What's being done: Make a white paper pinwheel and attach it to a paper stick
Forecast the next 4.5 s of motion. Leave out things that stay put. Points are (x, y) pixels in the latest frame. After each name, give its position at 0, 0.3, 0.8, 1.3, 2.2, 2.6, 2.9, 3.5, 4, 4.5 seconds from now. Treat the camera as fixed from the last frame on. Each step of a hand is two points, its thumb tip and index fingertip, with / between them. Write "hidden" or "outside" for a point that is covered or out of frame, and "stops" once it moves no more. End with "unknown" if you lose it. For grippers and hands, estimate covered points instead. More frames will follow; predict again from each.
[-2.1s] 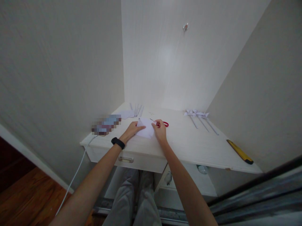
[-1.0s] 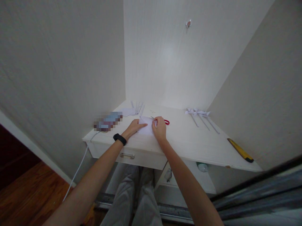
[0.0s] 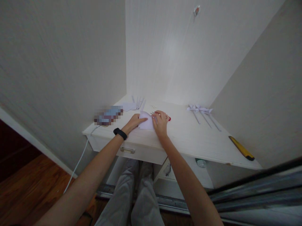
left hand: (148, 119)/(147, 120) (148, 119)/(147, 120) (148, 119)/(149, 119) (148, 117)/(148, 118) (149, 121)/(149, 120) (149, 122)/(149, 120) (149, 122)/(150, 120) (148, 119)/(148, 119) (143, 114)/(143, 113) unknown

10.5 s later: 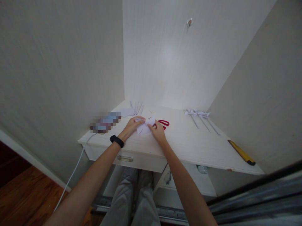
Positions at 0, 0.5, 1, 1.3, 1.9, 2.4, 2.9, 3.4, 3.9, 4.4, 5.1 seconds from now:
right hand: (148, 125)/(149, 124) (149, 124)/(149, 124) (148, 125)/(149, 124) (148, 125)/(149, 124) (148, 125)/(149, 124) (148, 124)/(149, 123) (148, 125)/(149, 123) (152, 122)/(151, 126) (156, 121)/(151, 121) (149, 124)/(147, 123) (151, 122)/(148, 124)

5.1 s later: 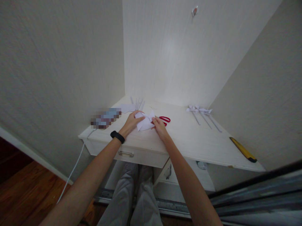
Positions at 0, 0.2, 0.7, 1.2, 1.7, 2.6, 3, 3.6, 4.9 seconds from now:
right hand: (152, 118)/(149, 120) (150, 120)/(148, 120) (151, 118)/(150, 123) (148, 120)/(148, 123) (148, 121)/(147, 122) (151, 118)/(150, 124) (153, 117)/(150, 125) (150, 119)/(148, 124) (150, 119)/(153, 125)

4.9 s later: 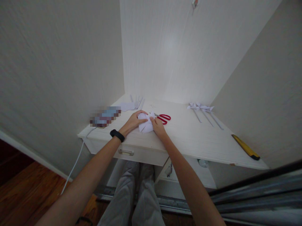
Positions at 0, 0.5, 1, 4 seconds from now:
left hand: (147, 120)/(147, 115) (148, 121)/(148, 115) (146, 120)/(145, 114) (141, 115)/(139, 112)

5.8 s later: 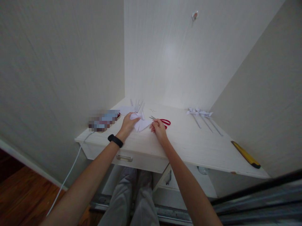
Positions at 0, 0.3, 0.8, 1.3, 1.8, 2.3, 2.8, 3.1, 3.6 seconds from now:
right hand: (153, 122)/(152, 122) (150, 125)/(152, 117) (145, 128)/(145, 125) (142, 128)/(144, 125) (143, 128)/(143, 126) (143, 129)/(141, 125) (147, 127)/(142, 124) (144, 129)/(141, 126) (143, 128)/(143, 127)

